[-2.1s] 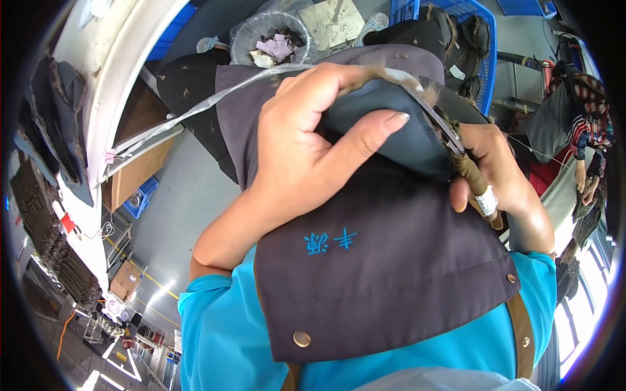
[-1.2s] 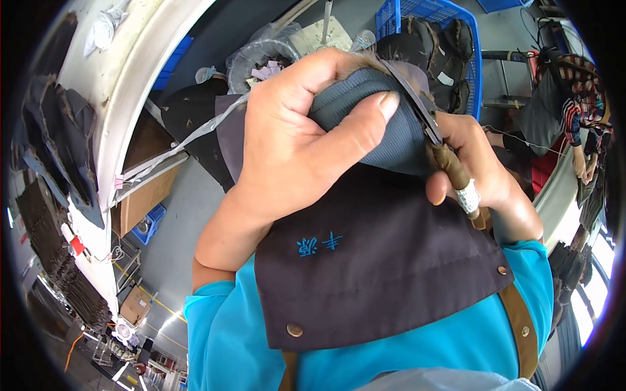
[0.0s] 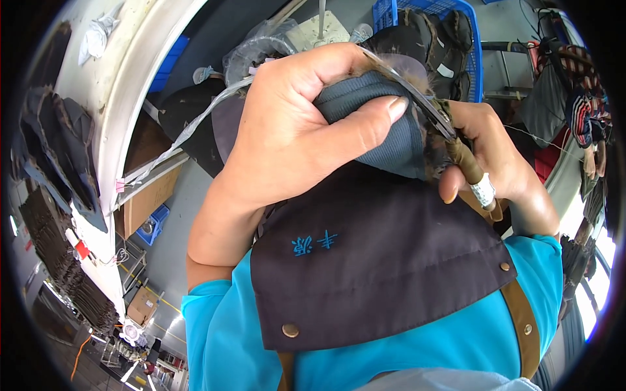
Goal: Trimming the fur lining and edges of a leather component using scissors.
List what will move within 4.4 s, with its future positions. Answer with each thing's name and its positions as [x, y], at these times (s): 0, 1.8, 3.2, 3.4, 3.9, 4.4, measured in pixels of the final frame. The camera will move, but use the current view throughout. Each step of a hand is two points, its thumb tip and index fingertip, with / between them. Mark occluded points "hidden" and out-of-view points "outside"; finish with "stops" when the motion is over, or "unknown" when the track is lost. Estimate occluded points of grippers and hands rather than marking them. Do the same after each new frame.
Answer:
grey-blue fur-lined leather piece: [391, 135] [407, 135] [422, 114] [428, 120] [429, 133] [417, 134]
scissors with cloth-wrapped handles: [451, 140] [475, 133] [487, 120] [495, 117] stops
left hand: [391, 111]/[392, 84] [403, 106]/[408, 91] [409, 84]/[405, 60] [419, 84]/[422, 61] [422, 99]/[429, 76] [411, 103]/[416, 82]
right hand: [430, 196]/[434, 138] [459, 156]/[462, 132] [476, 179]/[475, 132] [473, 155]/[492, 122] [490, 125]/[498, 103] [487, 130]/[497, 112]

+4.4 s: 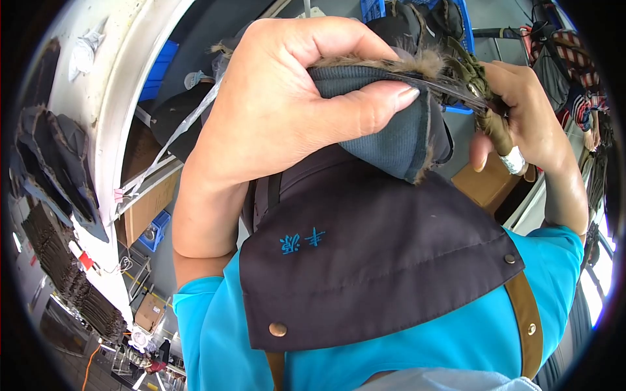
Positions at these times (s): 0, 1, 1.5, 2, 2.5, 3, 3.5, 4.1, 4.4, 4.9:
grey-blue fur-lined leather piece: [396, 129] [399, 142] [401, 147] [402, 150] [401, 151] [381, 127] [358, 104] [355, 80] [358, 51] [386, 42]
scissors with cloth-wrapped handles: [483, 101] [486, 101] [487, 102] [479, 100] [479, 100] [493, 76] [472, 68] [469, 51] [485, 45] [536, 59]
left hand: [387, 97]/[391, 74] [399, 111]/[401, 87] unknown
right hand: [477, 119]/[487, 99] [480, 136]/[480, 81] [491, 125]/[497, 97] [472, 139]/[477, 71] [487, 124]/[480, 70] [502, 145]/[461, 88] [401, 130]/[396, 72] [418, 105]/[403, 52] [442, 87]/[431, 29] [499, 83]/[477, 33]

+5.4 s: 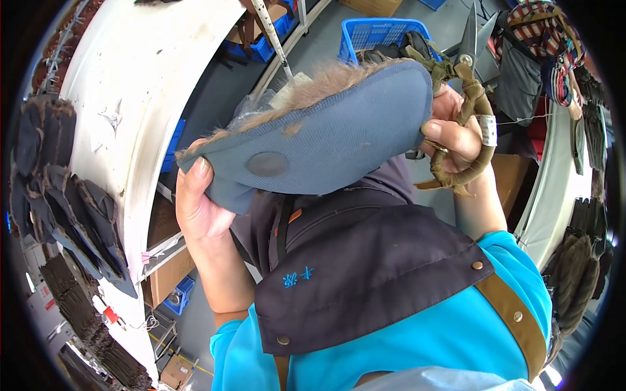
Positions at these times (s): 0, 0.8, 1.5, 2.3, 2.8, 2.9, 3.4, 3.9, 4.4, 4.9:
grey-blue fur-lined leather piece: [323, 137] [323, 147] [374, 150] [374, 152] [371, 150] [372, 151] [381, 143] [346, 149] [344, 123] [306, 189]
scissors with cloth-wrapped handles: [464, 86] [480, 68] [431, 72] [451, 157] [451, 151] [451, 152] [485, 114] [476, 93] [490, 76] [349, 103]
left hand: [196, 166]/[210, 137] [210, 168]/[222, 142] [371, 177]/[362, 136] [375, 174]/[372, 146] [373, 171]/[373, 145] [374, 171]/[373, 145] [394, 161]/[382, 135] [313, 199]/[290, 128] [256, 126]/[261, 111] [299, 186]/[299, 164]
right hand: [430, 128]/[402, 79] [438, 115]/[419, 66] [407, 154]/[378, 67] [437, 200]/[445, 137] [436, 188]/[444, 133] [435, 187]/[443, 133] [460, 168]/[458, 133] [454, 127]/[437, 83] [473, 83]/[456, 56] [336, 170]/[329, 106]

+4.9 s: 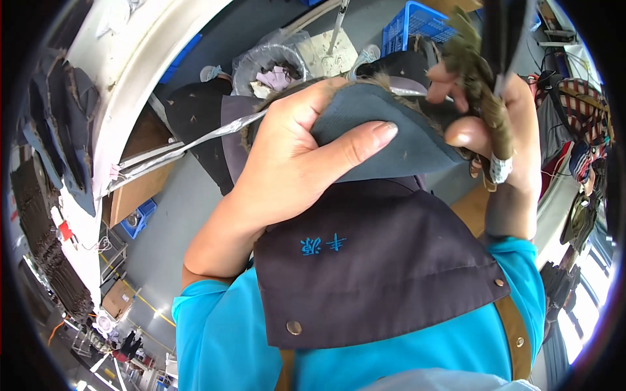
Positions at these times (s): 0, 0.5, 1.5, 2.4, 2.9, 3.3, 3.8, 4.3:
grey-blue fur-lined leather piece: [391, 142] [368, 182] [367, 165] [372, 168] [375, 169] [376, 165] [377, 168] [379, 170]
scissors with cloth-wrapped handles: [487, 83] [421, 97] [448, 160] [439, 161] [434, 164] [432, 162] [429, 165] [427, 170]
left hand: [389, 135]/[387, 111] [385, 163]/[380, 147] [367, 173]/[363, 142] [367, 164]/[366, 138] [365, 159]/[364, 139] [367, 154]/[366, 135] [369, 157]/[370, 136] [371, 162]/[372, 133]
right hand: [456, 139]/[445, 71] [401, 152]/[389, 129] [452, 179]/[460, 154] [437, 176]/[445, 150] [434, 177]/[443, 156] [428, 179]/[444, 163] [426, 177]/[433, 158] [421, 181]/[425, 168]

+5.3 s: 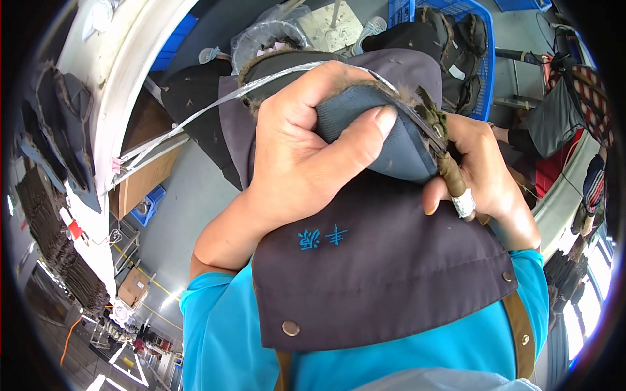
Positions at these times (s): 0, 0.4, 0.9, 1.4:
left hand: [379, 122]/[384, 93] [389, 118]/[387, 97] [387, 114]/[390, 80] [381, 108]/[386, 78]
right hand: [416, 177]/[429, 142] [420, 163]/[425, 143] [422, 163]/[421, 154] [421, 164]/[434, 148]

